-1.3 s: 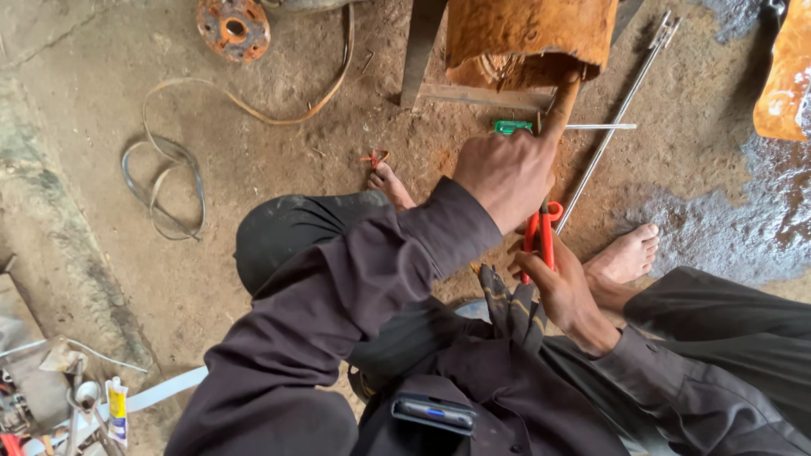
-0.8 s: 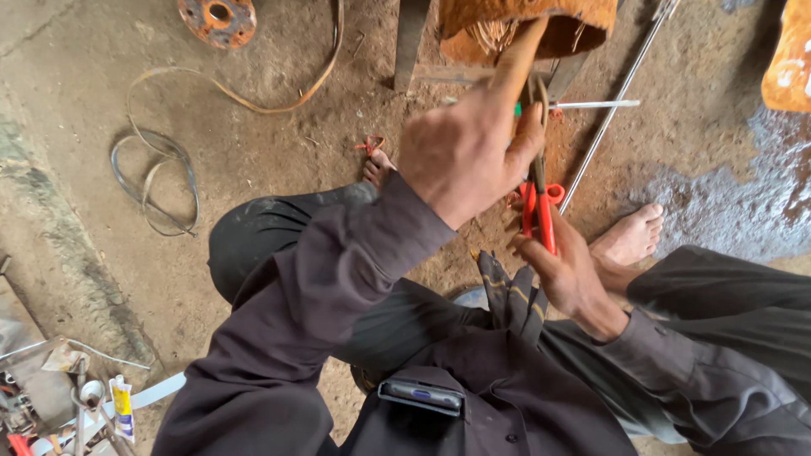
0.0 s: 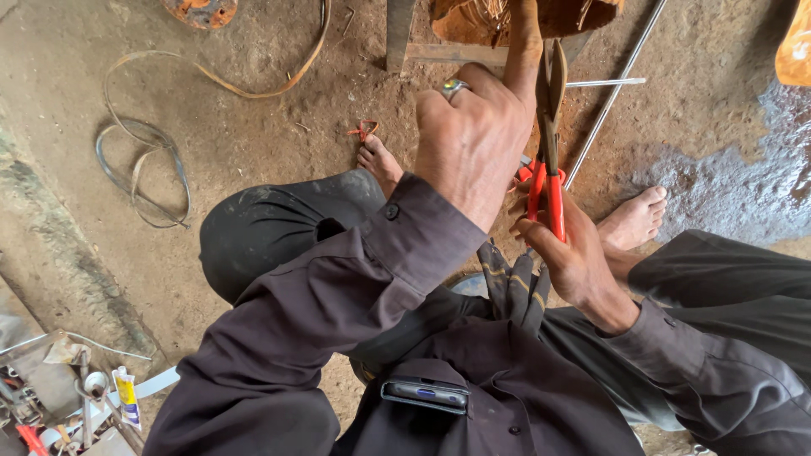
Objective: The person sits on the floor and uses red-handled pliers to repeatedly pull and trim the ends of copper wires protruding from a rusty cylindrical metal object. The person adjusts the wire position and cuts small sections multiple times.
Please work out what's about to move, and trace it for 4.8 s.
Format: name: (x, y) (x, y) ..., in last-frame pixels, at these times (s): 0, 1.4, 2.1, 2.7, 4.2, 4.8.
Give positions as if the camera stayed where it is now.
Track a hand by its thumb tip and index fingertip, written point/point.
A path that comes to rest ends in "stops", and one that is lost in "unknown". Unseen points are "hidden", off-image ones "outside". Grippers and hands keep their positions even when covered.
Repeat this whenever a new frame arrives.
red-handled pliers: (549, 155) (546, 149) (543, 137) (535, 148) (533, 159) (528, 154)
left hand: (490, 77)/(511, 4) (483, 74)/outside (485, 59)/outside (503, 74)/outside (500, 77)/outside (505, 61)/outside
right hand: (530, 226)/(524, 191) (525, 225)/(517, 182) (528, 214)/(524, 168) (520, 225)/(518, 179) (521, 230)/(521, 202) (514, 226)/(512, 198)

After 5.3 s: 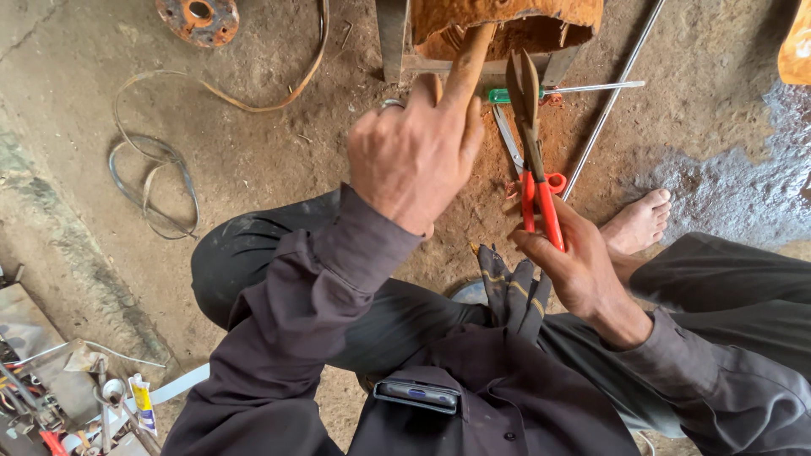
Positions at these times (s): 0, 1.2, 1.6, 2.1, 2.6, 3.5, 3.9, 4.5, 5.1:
red-handled pliers: (532, 163) (528, 144) (533, 133) (520, 118) (520, 123) (516, 148) (513, 147) (512, 155) (522, 196)
left hand: (476, 96)/(483, 25) (466, 97)/(490, 16) (472, 97)/(493, 15) (468, 94)/(483, 8) (480, 90)/(490, 0) (490, 93)/(479, 31) (478, 85)/(478, 10) (523, 103)/(477, 17) (549, 116)/(502, 30)
right hand: (521, 237)/(519, 199) (524, 222)/(513, 188) (531, 208)/(525, 159) (501, 170)/(503, 146) (509, 167)/(507, 172) (503, 208)/(509, 181) stops

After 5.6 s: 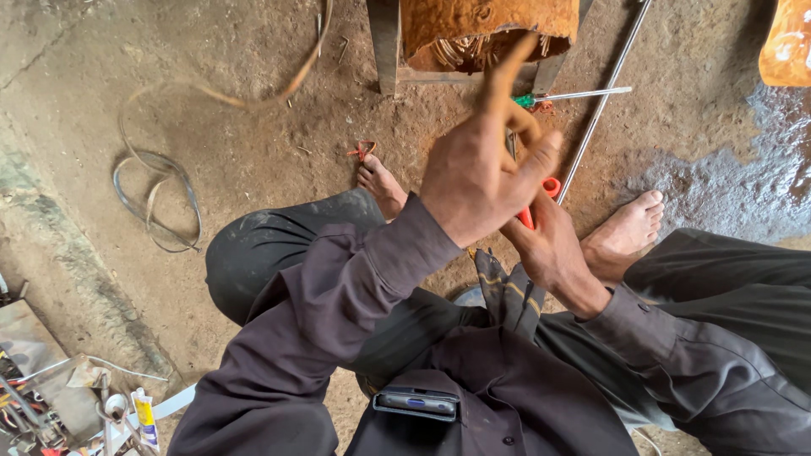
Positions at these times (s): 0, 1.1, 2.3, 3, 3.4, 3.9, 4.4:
red-handled pliers: (523, 215) (513, 156) (499, 123) (476, 121) (495, 111) (497, 116) (513, 163)
left hand: (555, 140)/(519, 43) (497, 84)/(492, 22) (470, 93)/(461, 28) (458, 98)/(455, 34) (475, 100)/(465, 28) (464, 91)/(455, 20) (481, 111)/(459, 44)
right hand: (499, 213)/(508, 195) (501, 218)/(505, 189) (486, 196)/(471, 180) (469, 195)/(497, 127) (478, 171)/(485, 134) (482, 180)/(482, 149) (503, 223)/(504, 196)

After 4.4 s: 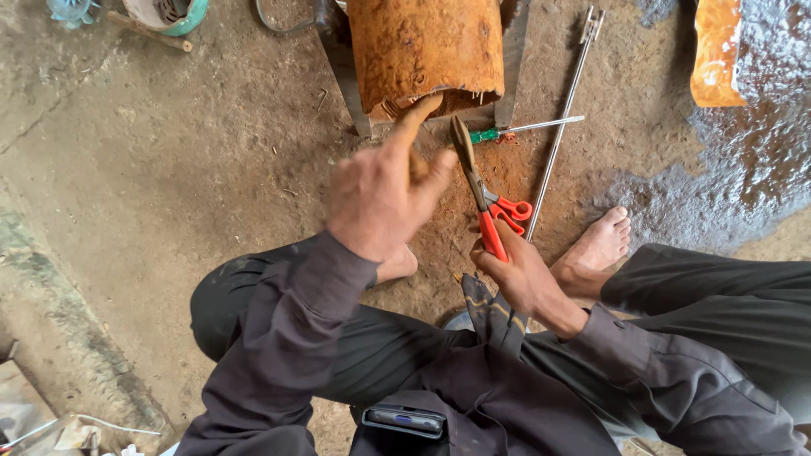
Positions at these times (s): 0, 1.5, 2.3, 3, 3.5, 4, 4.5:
red-handled pliers: (480, 200) (460, 206) (455, 195) (445, 186) (481, 183) (460, 170) (459, 158)
left hand: (442, 158)/(418, 104) (416, 134)/(402, 93) (413, 147)/(394, 98) (394, 163)/(360, 174) (422, 149)/(402, 91) (428, 155)/(411, 92) (433, 148)/(412, 86)
right hand: (477, 256)/(475, 230) (469, 262)/(477, 239) (468, 256)/(478, 227) (450, 254)/(461, 221) (478, 256)/(477, 211) (459, 231)/(447, 203) (448, 204)/(441, 185)

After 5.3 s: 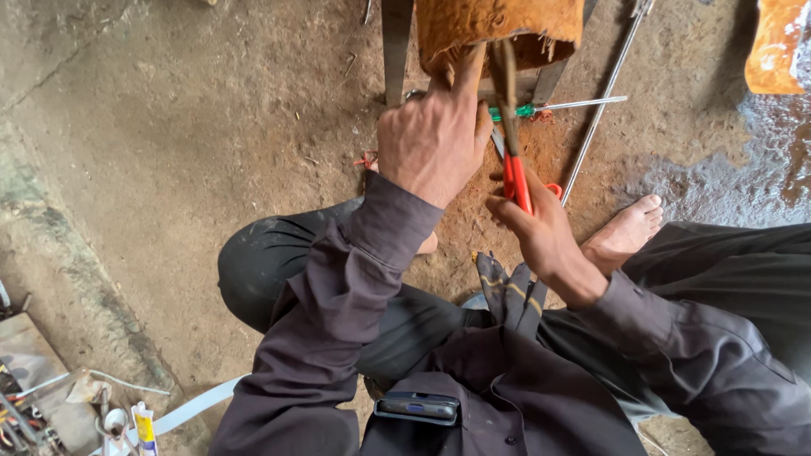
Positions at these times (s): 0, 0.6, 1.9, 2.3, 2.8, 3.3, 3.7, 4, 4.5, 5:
red-handled pliers: (511, 144) (536, 159) (509, 181) (516, 171) (516, 169) (518, 166) (514, 168) (519, 167) (519, 164) (513, 134)
left hand: (479, 100)/(467, 34) (524, 116)/(471, 48) (491, 100)/(476, 44) (456, 77)/(460, 26) (471, 108)/(460, 41) (470, 103)/(460, 43) (473, 112)/(461, 41) (481, 117)/(469, 44) (476, 109)/(469, 31) (477, 97)/(472, 23)
right hand: (497, 203)/(493, 178) (518, 221)/(508, 197) (495, 238)/(493, 210) (498, 231)/(496, 204) (500, 230)/(497, 201) (502, 228)/(497, 199) (501, 232)/(496, 203) (505, 229)/(498, 199) (505, 223)/(501, 194) (500, 197)/(498, 168)

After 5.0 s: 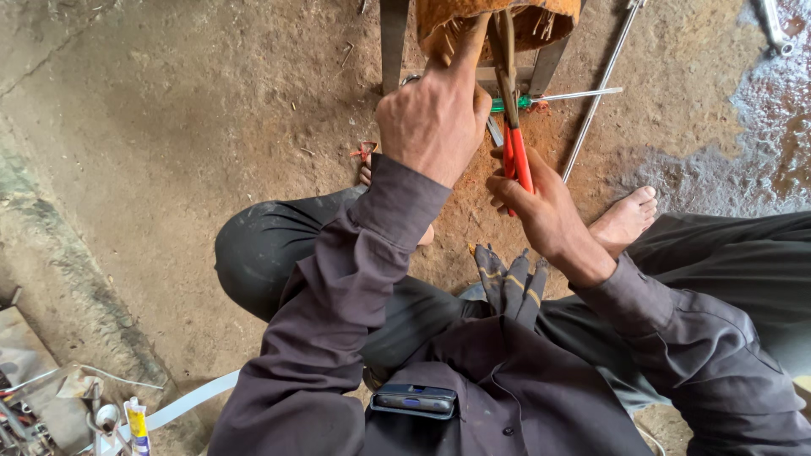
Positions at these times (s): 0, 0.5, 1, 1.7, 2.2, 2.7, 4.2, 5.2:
red-handled pliers: (511, 119) (499, 108) (499, 101) (500, 123) (466, 150) (460, 153) (511, 174) (510, 179)
left hand: (474, 83)/(471, 6) (478, 87)/(468, 11) (482, 83)/(466, 8) (475, 84)/(464, 11) (443, 97)/(419, 53) unknown
right hand: (498, 182)/(496, 155) (489, 161)/(485, 136) (486, 141)/(485, 117) (486, 171)/(489, 160) (457, 206)/(466, 189) (455, 215)/(456, 203) (506, 227)/(488, 223) (495, 235)/(492, 211)

